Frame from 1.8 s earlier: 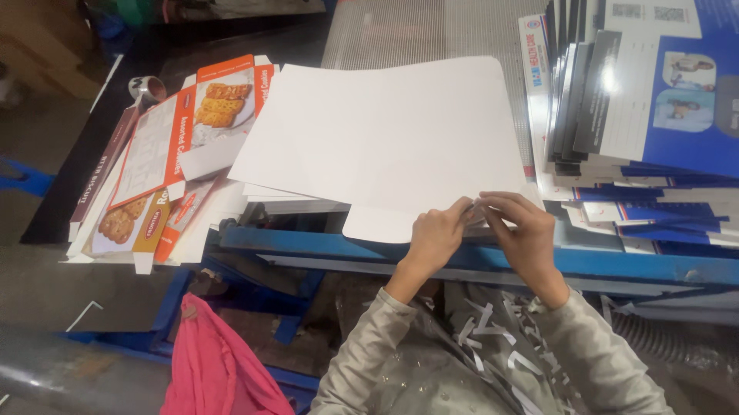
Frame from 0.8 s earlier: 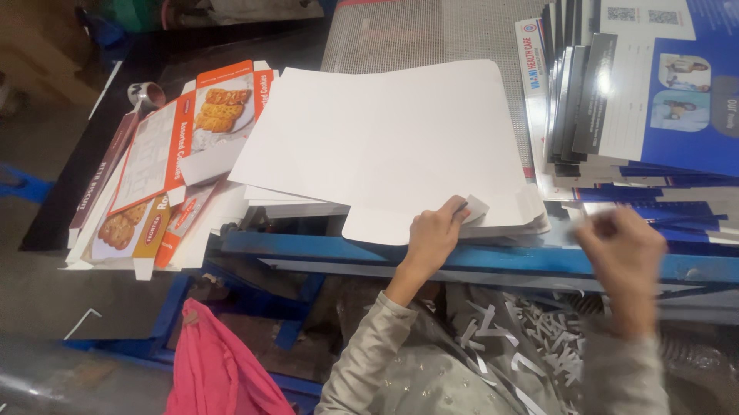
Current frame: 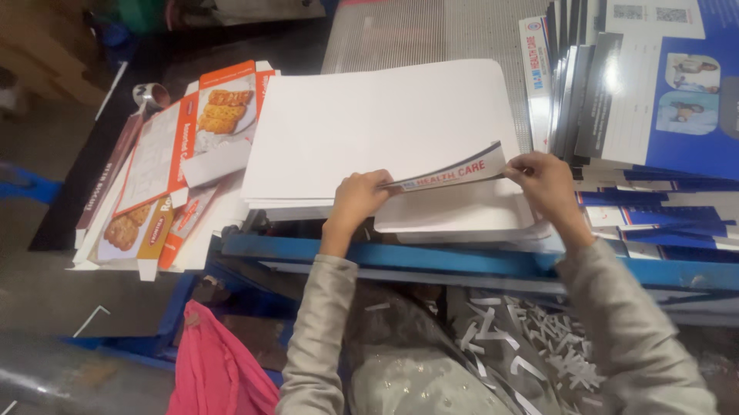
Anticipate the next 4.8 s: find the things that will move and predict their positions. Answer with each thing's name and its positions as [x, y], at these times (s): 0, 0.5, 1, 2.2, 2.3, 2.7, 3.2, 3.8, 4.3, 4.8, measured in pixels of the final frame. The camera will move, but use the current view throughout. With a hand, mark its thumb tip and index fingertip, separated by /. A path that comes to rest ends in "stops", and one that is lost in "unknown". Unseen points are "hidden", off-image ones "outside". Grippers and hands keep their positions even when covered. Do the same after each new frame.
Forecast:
white and blue health care folder: [381, 136] [379, 139] [377, 137] [381, 145] [379, 154] [381, 158] [386, 156] [450, 48] [735, 68] [713, 77]
white and blue health care folder: hidden hidden hidden hidden hidden hidden hidden [370, 204] [370, 204] [394, 156]
left hand: [404, 190]/[392, 190] [407, 180]/[394, 160] [401, 189]/[397, 162] [449, 223]/[444, 191] [449, 239]/[441, 201] [450, 270]/[439, 211] [375, 229]/[389, 207] [282, 49]/[306, 34] [546, 103]/[545, 88] [411, 224]/[401, 200]
right hand: [508, 171]/[510, 167] [506, 171]/[509, 172] [412, 173]/[412, 132] [461, 242]/[466, 196] [467, 258]/[464, 218] [474, 251]/[464, 232] [486, 236]/[481, 233] [502, 244]/[521, 238] [672, 205]/[655, 171] [655, 161]/[646, 126]

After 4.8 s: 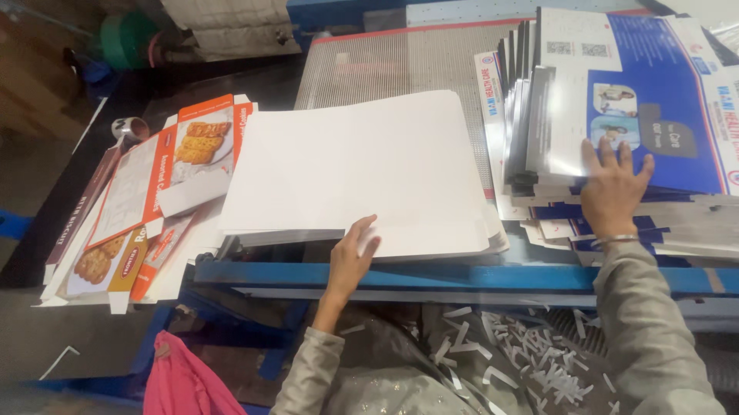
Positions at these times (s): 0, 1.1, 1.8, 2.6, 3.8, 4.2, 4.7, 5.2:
white and blue health care folder: [637, 101] [618, 107] stops
white and blue health care folder: [358, 173] [346, 163] [339, 149] [340, 154] [347, 156] [343, 145] stops
left hand: [383, 238]/[374, 217] [424, 214]/[424, 209] [418, 210]/[420, 196] [415, 209]/[417, 206] [361, 189]/[340, 176] [378, 195]/[373, 174] [379, 201]/[377, 180] [405, 195]/[410, 178]
right hand: [599, 175]/[589, 144] [435, 207]/[431, 198] [432, 199]/[430, 185] [459, 194]/[466, 189] [453, 187]/[462, 189] [427, 183]/[426, 159] [397, 180]/[402, 144] [408, 158]/[418, 127]

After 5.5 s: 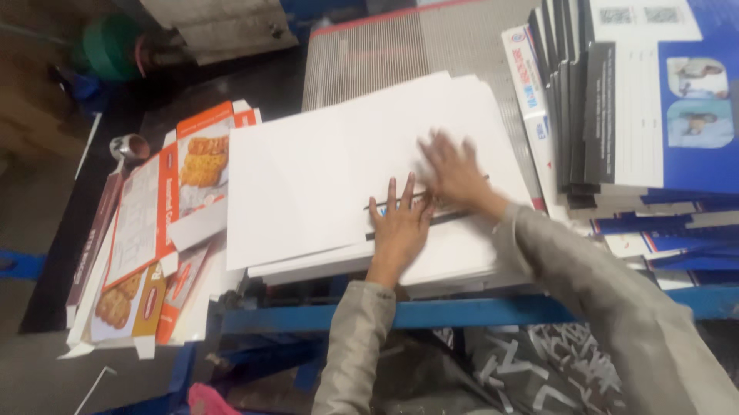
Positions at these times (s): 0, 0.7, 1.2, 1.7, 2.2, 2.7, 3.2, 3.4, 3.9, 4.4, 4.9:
white and blue health care folder: [352, 173] [368, 199] [380, 210] [384, 223] [383, 237] [381, 235] [431, 251] [393, 109] outside [725, 85] [707, 94]
white and blue health care folder: hidden hidden hidden hidden hidden hidden hidden [426, 338] [426, 338] [393, 216] [394, 218]
left hand: [429, 211]/[430, 194] [445, 276]/[419, 234] [414, 294]/[367, 252] [484, 320]/[465, 279] [474, 310]/[472, 298] [475, 313]/[474, 302] [383, 285]/[394, 271] [339, 218]/[344, 210] [613, 133]/[616, 68] [498, 311]/[466, 256] [499, 293]/[474, 258]
right hand: [421, 192]/[424, 146] [457, 308]/[460, 251] [489, 283]/[476, 269] [510, 313]/[486, 294] [490, 313]/[491, 305] [485, 318]/[487, 314] [567, 360]/[580, 360] [603, 386]/outside outside [696, 176]/[678, 154] [562, 281]/[557, 216]

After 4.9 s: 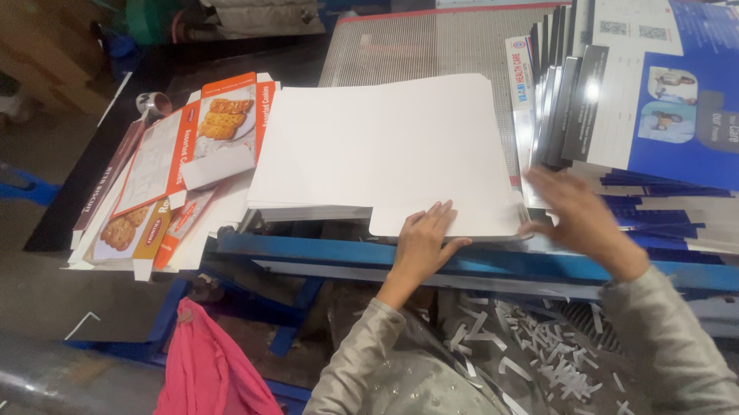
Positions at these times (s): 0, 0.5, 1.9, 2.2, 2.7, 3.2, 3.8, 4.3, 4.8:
white and blue health care folder: [385, 156] [376, 151] [372, 146] [374, 150] [370, 142] [371, 135] stops
left hand: [468, 240]/[451, 211] [463, 215]/[462, 201] [451, 209]/[455, 199] [451, 206]/[453, 200] [453, 195]/[450, 198] [388, 188]/[376, 187] [406, 183]/[399, 159] [410, 192]/[414, 165] [424, 184]/[420, 161]
right hand: [522, 234]/[523, 176] [475, 203]/[471, 193] [457, 206]/[462, 203] [481, 196]/[488, 195] [480, 211]/[483, 197] [494, 171]/[498, 166] [493, 171]/[497, 174] [378, 194]/[372, 159] [420, 162]/[424, 128]

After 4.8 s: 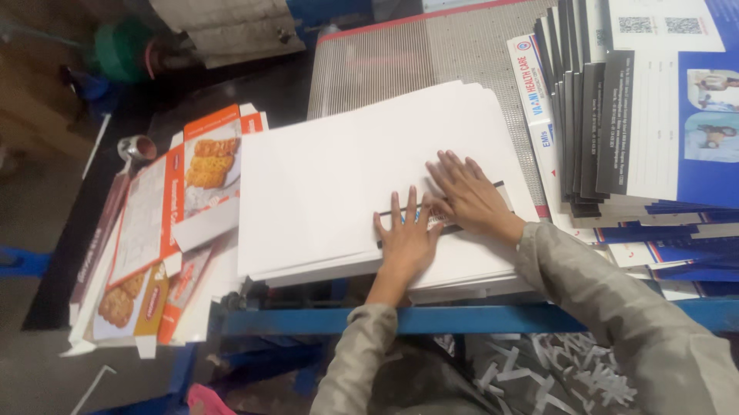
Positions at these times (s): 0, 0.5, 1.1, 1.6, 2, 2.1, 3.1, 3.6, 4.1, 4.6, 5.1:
white and blue health care folder: [369, 181] [369, 175] [371, 177] [366, 186] [365, 184] [365, 185] [379, 218] [394, 223] [390, 231] [285, 131] outside
left hand: [434, 224]/[426, 196] [440, 220]/[433, 192] [440, 221]/[440, 195] [440, 226]/[442, 201] [437, 227]/[428, 198] [438, 226]/[429, 196] [453, 283]/[414, 230] [509, 303]/[496, 283] [477, 302]/[475, 294] [299, 229]/[300, 215] [566, 93]/[601, 113]
right hand: [428, 200]/[429, 161] [499, 183]/[506, 188] [501, 208]/[513, 160] [483, 171]/[476, 156] [432, 178]/[443, 136] [450, 167]/[463, 127] [490, 300]/[478, 260] [499, 281]/[498, 275] [499, 290]/[495, 287] [510, 364]/[560, 358] [608, 352]/[624, 309]

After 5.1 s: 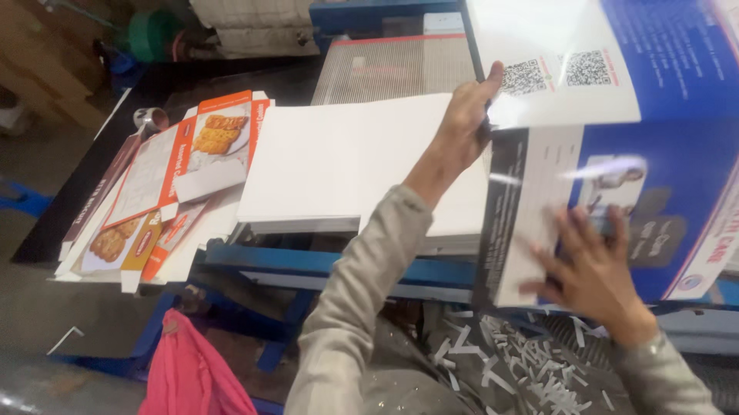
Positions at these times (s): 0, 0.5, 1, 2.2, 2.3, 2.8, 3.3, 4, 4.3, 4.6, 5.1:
white and blue health care folder: [612, 133] [657, 83] [629, 113] [608, 109] stops
white and blue health care folder: [369, 165] [369, 165] [356, 120] [331, 143] [334, 134] [325, 116] [302, 119] [284, 131] [291, 143] [318, 142] [324, 130]
left hand: [496, 68]/[524, 90] [550, 76]/[555, 94] [422, 215]/[407, 198] [448, 208]/[447, 202] [445, 211]/[445, 200] [443, 213]/[444, 203] [440, 213]/[440, 201] [438, 210]/[436, 209] [439, 210]/[436, 207] [377, 202]/[382, 196] [396, 194]/[365, 173]
right hand: [524, 280]/[531, 233] [632, 200]/[620, 162] [623, 185]/[608, 165] [458, 199]/[454, 189] [452, 201]/[450, 192] [450, 207]/[448, 205] [445, 204]/[440, 196] [492, 248]/[483, 245] [463, 203]/[462, 195] [476, 186]/[475, 181] [474, 181]/[482, 182]

